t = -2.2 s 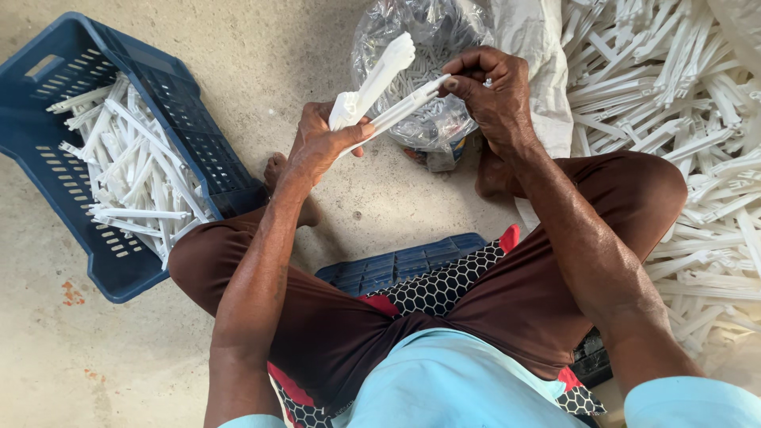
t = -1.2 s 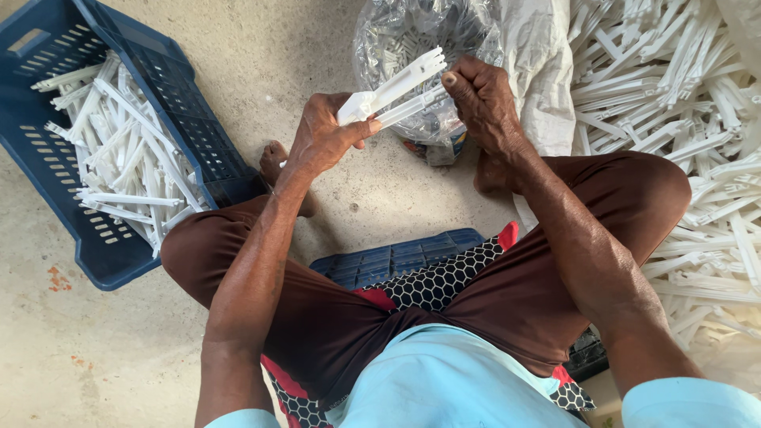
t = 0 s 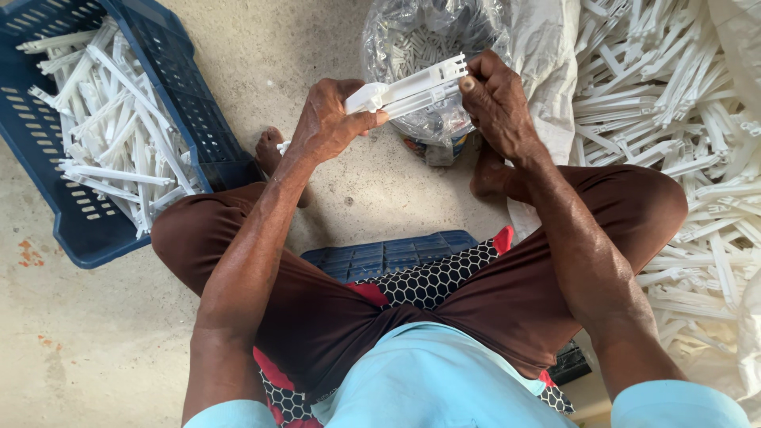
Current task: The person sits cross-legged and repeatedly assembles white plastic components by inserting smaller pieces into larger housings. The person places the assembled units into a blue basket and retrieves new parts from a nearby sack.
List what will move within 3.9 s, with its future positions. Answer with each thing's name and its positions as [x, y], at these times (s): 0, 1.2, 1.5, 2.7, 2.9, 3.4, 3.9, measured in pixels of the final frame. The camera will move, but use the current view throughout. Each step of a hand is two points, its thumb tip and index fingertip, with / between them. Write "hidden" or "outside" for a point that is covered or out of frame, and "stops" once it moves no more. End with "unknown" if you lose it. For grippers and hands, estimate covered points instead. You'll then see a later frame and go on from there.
right hand: [465, 78]/[463, 89] [455, 84]/[459, 92] [452, 81]/[446, 99] [449, 78]/[443, 96] [451, 89]/[448, 86] [450, 82]/[455, 84] [450, 76]/[450, 98]

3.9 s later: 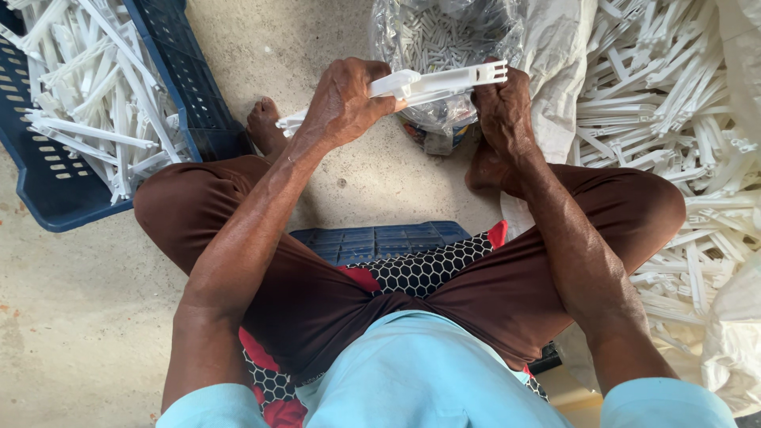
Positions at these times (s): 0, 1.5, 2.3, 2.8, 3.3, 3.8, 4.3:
long white plastic housing: [430, 82] [431, 79] hidden hidden [406, 45] [415, 68] [417, 76]
long white plastic housing: [373, 89] [374, 83] hidden hidden [364, 64] [380, 71] [372, 77]
handful of small white plastic pins: hidden hidden [506, 118] [514, 87] [503, 42] [503, 37] hidden
left hand: [398, 102]/[394, 86] [400, 95]/[391, 83] outside unknown
right hand: [476, 67]/[470, 91] [469, 65]/[475, 87] [503, 83]/[498, 88] [512, 41]/[513, 45] [515, 34]/[521, 38] [515, 33]/[518, 32] [496, 47]/[503, 39]

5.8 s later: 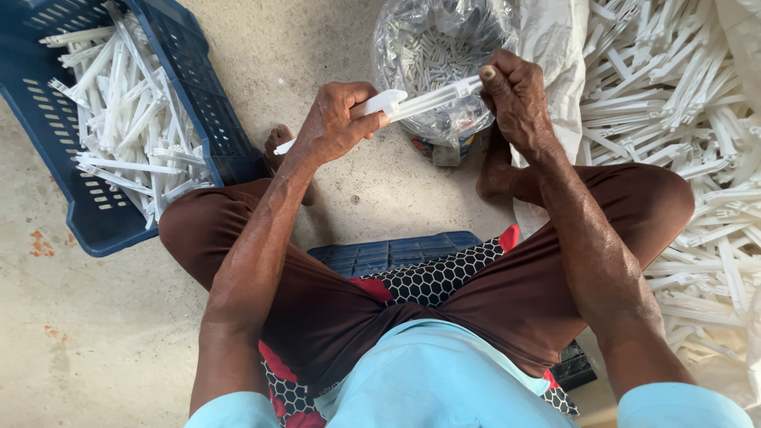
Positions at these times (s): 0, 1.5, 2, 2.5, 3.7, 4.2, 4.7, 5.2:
long white plastic housing: [404, 109] [449, 109] [419, 121] [459, 113] [406, 103] [413, 102] stops
long white plastic housing: [363, 109] [396, 106] [346, 132] [388, 119] [345, 113] stops
left hand: [386, 115]/[381, 113] [431, 119]/[423, 112] [395, 131]/[390, 116] [422, 127]/[421, 98] [393, 112]/[382, 107] [395, 111]/[385, 107] [395, 108]/[386, 106] [399, 113]/[391, 108]
right hand: [484, 69]/[484, 91] [527, 77]/[534, 119] [513, 92]/[517, 105] [475, 103]/[473, 96] [488, 75]/[496, 94] [492, 74]/[498, 87] [487, 71]/[495, 81] [487, 69]/[493, 99]

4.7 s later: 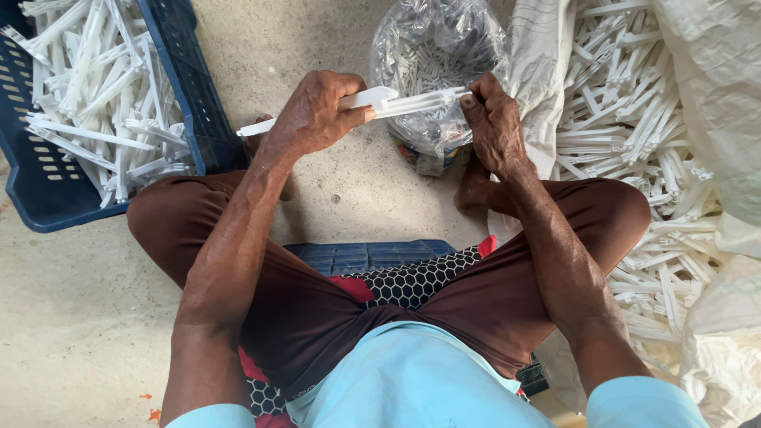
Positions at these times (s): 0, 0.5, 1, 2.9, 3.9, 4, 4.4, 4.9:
long white plastic housing: [327, 109] [327, 111] [327, 110] hidden [368, 103] stops
handful of small white plastic pins: hidden hidden hidden [457, 135] [461, 82] [457, 82] hidden hidden
left hand: [373, 112]/[365, 109] [377, 119]/[370, 112] [375, 116]/[365, 110] outside [415, 92]/[404, 102] [414, 95]/[403, 105] stops
right hand: [465, 91]/[472, 102] [465, 90]/[468, 118] [461, 93]/[468, 105] [452, 118]/[445, 113] [472, 79]/[474, 77] [468, 80]/[469, 77] [455, 90]/[461, 86] [454, 93]/[456, 87]

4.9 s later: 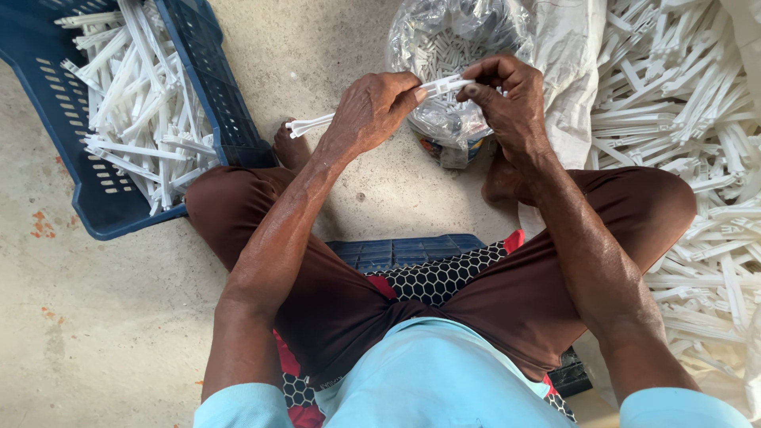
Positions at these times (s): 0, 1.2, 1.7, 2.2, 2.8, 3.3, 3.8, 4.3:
right hand: [465, 84]/[467, 78] [464, 84]/[472, 85] [469, 77]/[471, 105] [472, 77]/[473, 90] [466, 82]/[472, 93] [471, 77]/[474, 98] [470, 77]/[470, 102] [468, 78]/[470, 103]

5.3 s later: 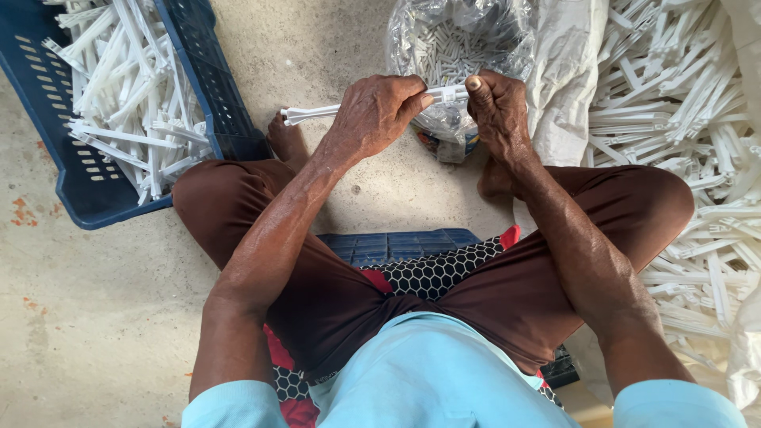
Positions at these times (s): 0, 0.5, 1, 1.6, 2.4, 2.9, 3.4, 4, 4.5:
long white plastic housing: [376, 103] [375, 105] [374, 106] [376, 105] [370, 104] [370, 104] [368, 103] [370, 100] [396, 96]
left hand: [431, 102]/[415, 110] [432, 102]/[414, 111] [431, 104]/[415, 112] [433, 103]/[414, 112] [430, 100]/[413, 105] [428, 98]/[411, 104] [433, 100]/[416, 100] [432, 97]/[413, 94] [455, 98]/[439, 93]
right hand: [472, 77]/[471, 102] [469, 79]/[473, 105] [468, 78]/[475, 101] [471, 80]/[473, 104] [464, 73]/[469, 102] [463, 81]/[472, 91] [467, 71]/[471, 105] [468, 68]/[466, 100] [488, 76]/[493, 108]

